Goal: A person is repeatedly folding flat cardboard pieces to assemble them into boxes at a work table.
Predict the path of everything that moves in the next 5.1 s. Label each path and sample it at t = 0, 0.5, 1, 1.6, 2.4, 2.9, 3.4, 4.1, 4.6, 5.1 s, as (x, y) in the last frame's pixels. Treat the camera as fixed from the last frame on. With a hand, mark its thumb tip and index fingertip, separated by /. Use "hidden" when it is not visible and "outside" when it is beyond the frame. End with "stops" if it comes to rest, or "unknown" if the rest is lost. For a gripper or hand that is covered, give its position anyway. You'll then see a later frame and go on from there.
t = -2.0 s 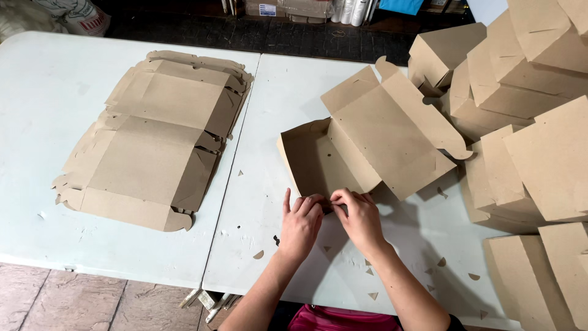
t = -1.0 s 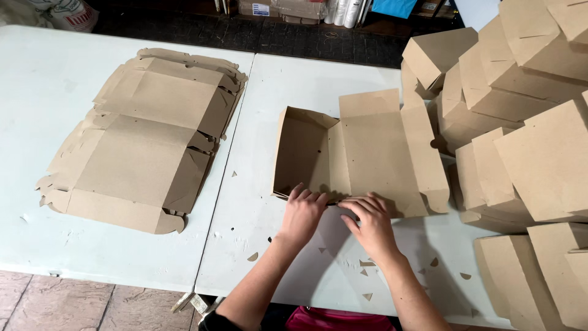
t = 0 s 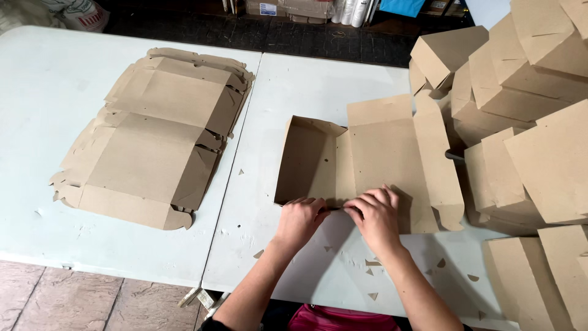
brown cardboard folding box: (363, 167) (363, 168) (358, 162) (361, 161) (358, 160) (333, 158) (325, 163) stops
left hand: (323, 215)/(320, 214) (316, 206)/(314, 210) (313, 208)/(313, 207) (315, 208)/(314, 209) (335, 230)/(329, 192) (323, 205)/(345, 196) (352, 211)/(344, 215) (346, 210)/(339, 218) (347, 219)/(341, 220) (341, 217)/(342, 214)
right hand: (346, 209)/(348, 205) (352, 212)/(354, 209) (343, 204)/(347, 200) (340, 207)/(343, 206) (406, 246)/(411, 240) (383, 228)/(392, 204) (377, 223)/(378, 225) (371, 219)/(371, 218) (362, 220)/(365, 222) (367, 221)/(368, 220)

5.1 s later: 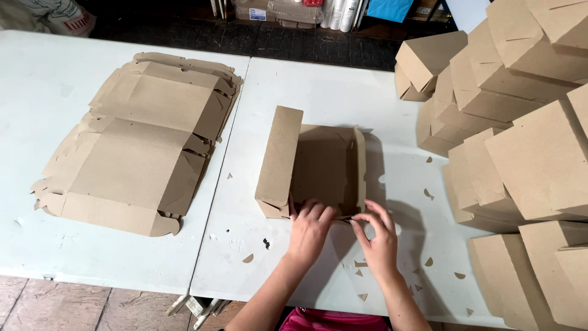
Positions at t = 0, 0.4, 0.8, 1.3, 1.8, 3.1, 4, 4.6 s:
brown cardboard folding box: (311, 167) (307, 176) (320, 171) (323, 166) (333, 151) (354, 199) (350, 194) (350, 196)
left hand: (329, 219)/(330, 215) (347, 242)/(343, 247) (266, 222)/(280, 221) (302, 215)/(298, 215) (313, 219)/(311, 221) (299, 215)/(285, 164) (315, 176)/(297, 164) (316, 163)/(302, 155)
right hand: (355, 222)/(355, 220) (401, 234)/(394, 208) (349, 229)/(350, 228) (350, 245)/(343, 229) (335, 213)/(334, 210) (421, 226)/(433, 217) (390, 193)/(399, 180) (394, 189)/(404, 171)

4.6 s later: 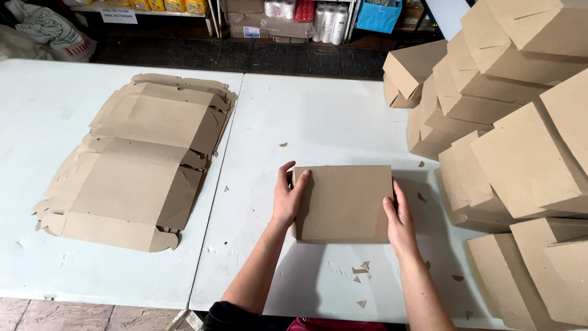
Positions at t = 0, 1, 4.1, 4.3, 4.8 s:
brown cardboard folding box: (343, 203) (348, 220) hidden hidden hidden
brown cardboard folding box: (137, 158) (137, 158) (137, 158) (141, 157) (138, 141)
left hand: (309, 173)/(295, 166) (307, 183)/(303, 190) (191, 223)/(172, 195) (183, 218)/(171, 197) (110, 167)/(116, 158)
right hand: (385, 195)/(394, 177) (379, 174)/(389, 182) unknown

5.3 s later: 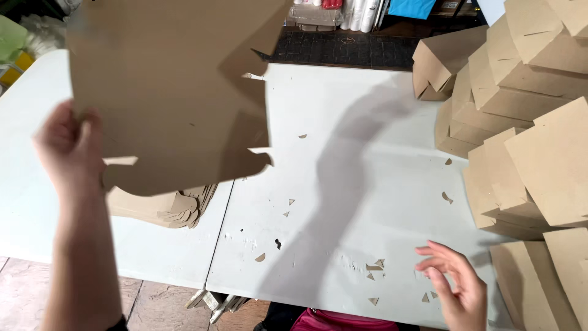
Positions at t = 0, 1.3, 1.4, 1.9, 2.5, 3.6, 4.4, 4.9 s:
brown cardboard folding box: (173, 78) (343, 177) (344, 177) (343, 176) (345, 179) (293, 201) (289, 202) (297, 196)
left hand: (91, 117)/(99, 108) (311, 219)/(319, 207) (302, 218)/(318, 209) (284, 219)/(283, 203) (305, 256)/(305, 245) (340, 235)/(337, 237) (348, 240)/(345, 241) (334, 241)/(341, 253)
right hand: (432, 267)/(427, 245) (375, 235)/(368, 212) (377, 241)/(366, 214) (402, 237)/(405, 215) (392, 260)/(406, 236) (385, 255)/(385, 255) (364, 249)/(373, 254) (434, 233)/(430, 220)

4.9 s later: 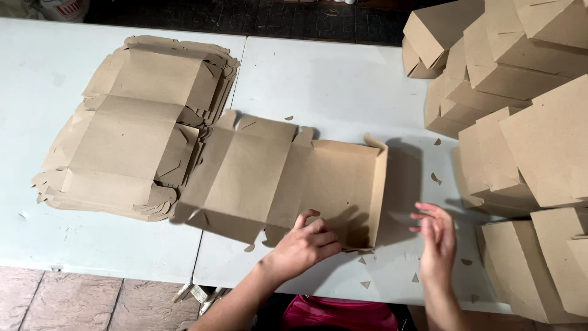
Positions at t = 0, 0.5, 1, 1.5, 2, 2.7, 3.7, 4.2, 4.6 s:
brown cardboard folding box: (287, 187) (345, 171) (343, 171) (343, 164) (344, 166) (333, 162) (336, 158) (330, 153) (287, 193)
left hand: (326, 233)/(334, 246) (267, 186)/(283, 174) (334, 265)/(325, 256) (307, 241)/(308, 247) (294, 243)/(297, 244) (272, 232)/(279, 227) (300, 209)/(295, 213) (306, 214)/(299, 212) (255, 204)/(271, 194)
right hand: (427, 221)/(422, 207) (382, 231)/(385, 205) (339, 233)/(348, 233) (326, 225)/(333, 225) (324, 223)/(333, 223) (373, 220)/(358, 214) (319, 204)/(324, 211) (322, 211)/(314, 205) (352, 197)/(345, 202)

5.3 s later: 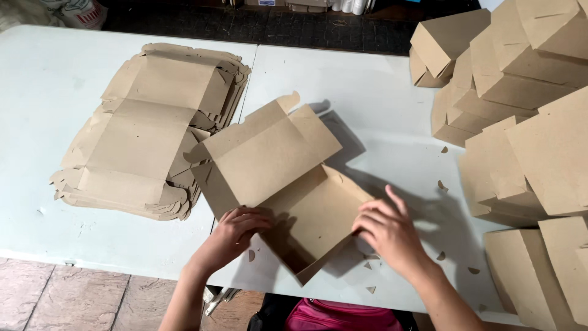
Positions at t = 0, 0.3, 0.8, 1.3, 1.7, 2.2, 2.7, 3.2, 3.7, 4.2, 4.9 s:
brown cardboard folding box: (283, 187) (293, 153) (302, 147) (301, 146) (312, 142) (313, 142) (314, 140) (319, 139) (327, 145) (327, 157) (323, 155)
left hand: (259, 234)/(268, 226) (304, 204)/(303, 203) (323, 212)/(319, 194) (310, 196)/(311, 196) (314, 195)/(321, 192) (322, 195)/(328, 186) (322, 193)/(330, 185) (337, 210)/(333, 192) (305, 198)/(301, 200) (284, 221)/(284, 220) (307, 221)/(305, 222)
right hand: (357, 234)/(355, 228) (344, 208)/(335, 196) (354, 198)/(353, 194) (343, 202)/(340, 195) (340, 197)/(339, 187) (343, 198)/(342, 176) (342, 195)/(341, 174) (354, 193)/(349, 189) (326, 218)/(325, 195) (317, 210)/(326, 210) (323, 213)/(321, 214)

